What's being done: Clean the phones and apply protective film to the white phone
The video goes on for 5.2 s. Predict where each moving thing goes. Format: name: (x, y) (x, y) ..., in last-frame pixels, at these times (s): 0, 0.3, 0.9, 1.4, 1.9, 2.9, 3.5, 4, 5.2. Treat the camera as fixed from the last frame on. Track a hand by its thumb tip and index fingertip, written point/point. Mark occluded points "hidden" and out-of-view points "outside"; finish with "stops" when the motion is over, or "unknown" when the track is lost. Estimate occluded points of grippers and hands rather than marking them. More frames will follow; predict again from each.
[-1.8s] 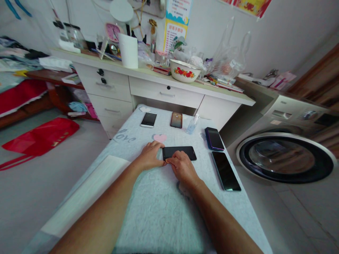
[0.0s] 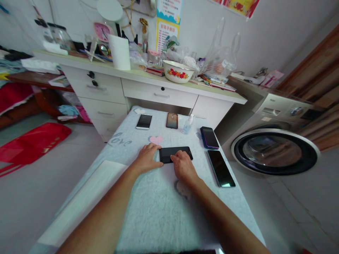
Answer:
left hand: (161, 164)/(162, 149) (161, 164)/(162, 149) (161, 163)/(162, 149) (161, 163)/(162, 149) (161, 163)/(162, 149) (161, 163)/(162, 149) (160, 163)/(161, 145) (160, 163)/(160, 142) (162, 164)/(162, 148)
right hand: (174, 160)/(171, 162) (172, 160)/(165, 160) (190, 149)/(185, 149) (192, 152)/(188, 153) (193, 157)/(190, 158) (189, 147)/(186, 149) (170, 148)/(169, 151) (162, 152)/(159, 154) (173, 148)/(171, 149)

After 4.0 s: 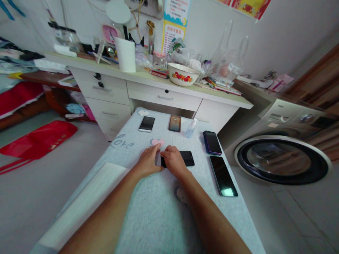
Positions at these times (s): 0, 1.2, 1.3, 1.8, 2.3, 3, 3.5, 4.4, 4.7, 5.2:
left hand: (161, 167)/(162, 146) (163, 168)/(163, 152) stops
right hand: (164, 156)/(160, 157) (175, 152)/(172, 153) (180, 152)/(177, 153) (188, 153)/(185, 156) (168, 158)/(165, 160) (170, 157)/(166, 158) (175, 156)/(172, 157) (181, 160)/(176, 160) (185, 158)/(181, 159) (167, 166)/(163, 168)

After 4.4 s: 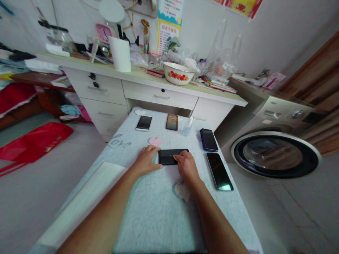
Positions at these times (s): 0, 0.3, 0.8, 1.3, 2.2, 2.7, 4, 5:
small orange cleaning wipe: (175, 157) (176, 157) (176, 158) (177, 160) hidden hidden hidden (187, 155)
right hand: (178, 158)/(174, 158) (182, 155)/(178, 157) (164, 164)/(161, 166) (181, 161)/(176, 160) (171, 160)/(167, 158) (161, 159)/(159, 158) (164, 152)/(161, 152) (190, 157)/(186, 157)

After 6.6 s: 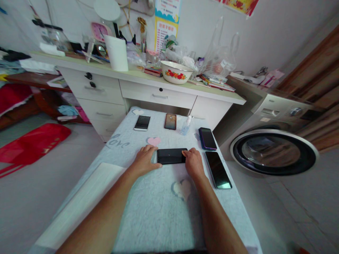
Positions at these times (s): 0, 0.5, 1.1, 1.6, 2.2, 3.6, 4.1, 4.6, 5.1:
black smartphone: (173, 156) (173, 156) (174, 155) (174, 153) (174, 151) (177, 153) (180, 154) (175, 154) (175, 152)
small orange cleaning wipe: (183, 152) (187, 151) (189, 149) (189, 148) (190, 148) hidden hidden (181, 148) (191, 147)
left hand: (160, 164)/(159, 150) (159, 165)/(159, 151) (157, 164)/(160, 149) (157, 161)/(160, 146) (157, 155)/(159, 145) (162, 155)/(163, 153) (164, 155)/(164, 154) (162, 155)/(162, 153) (160, 153)/(160, 151)
right hand: (186, 153)/(182, 154) (190, 152)/(187, 153) (192, 151)/(188, 151) (193, 150)/(190, 149) (193, 150)/(190, 148) (173, 155)/(168, 148) (167, 157)/(161, 151) (185, 153)/(180, 147) (195, 148)/(192, 146)

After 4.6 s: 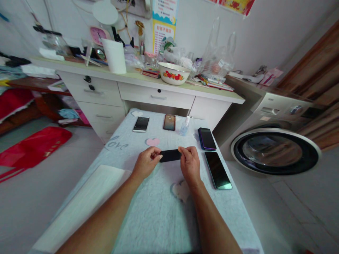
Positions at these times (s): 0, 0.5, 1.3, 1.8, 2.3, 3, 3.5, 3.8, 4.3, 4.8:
black smartphone: (174, 155) (174, 153) (174, 152) (174, 153) (174, 154) (173, 154) (172, 155) (172, 155) (170, 162) (185, 163)
small orange cleaning wipe: (180, 149) (190, 148) (191, 149) (191, 150) (190, 149) (188, 149) (188, 150) hidden hidden hidden
left hand: (160, 156)/(161, 154) (158, 154)/(158, 153) (158, 154)/(158, 152) (158, 154)/(158, 153) (158, 153)/(157, 152) (158, 154)/(158, 152) (156, 159)/(157, 159) (156, 154)/(158, 152) (155, 148)/(155, 147) (170, 152)/(168, 143)
right hand: (184, 153)/(178, 148) (194, 149)/(190, 146) (192, 155)/(188, 158) (192, 152)/(188, 152) (192, 156)/(189, 160) (191, 151)/(188, 148) (190, 153)/(189, 150) (189, 157)/(188, 156) (187, 171)/(184, 171) (198, 174)/(194, 172)

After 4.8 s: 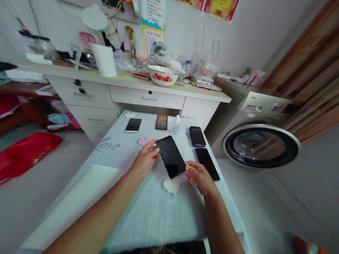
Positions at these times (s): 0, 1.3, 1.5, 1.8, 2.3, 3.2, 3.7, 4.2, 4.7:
black smartphone: (171, 157) (208, 164) stops
left hand: (160, 149)/(158, 141) (198, 159)/(197, 154) (198, 159)/(198, 154) (199, 161)/(201, 156) (199, 167)/(199, 158) (197, 166)/(195, 158) (150, 139)/(145, 132) (140, 132)/(125, 129) (142, 134)/(129, 132)
right hand: (186, 167)/(183, 167) (220, 176)/(215, 172) (220, 176)/(215, 173) (220, 176)/(215, 172) (220, 175)/(215, 172) (205, 158)/(200, 154) (174, 153)/(170, 151) stops

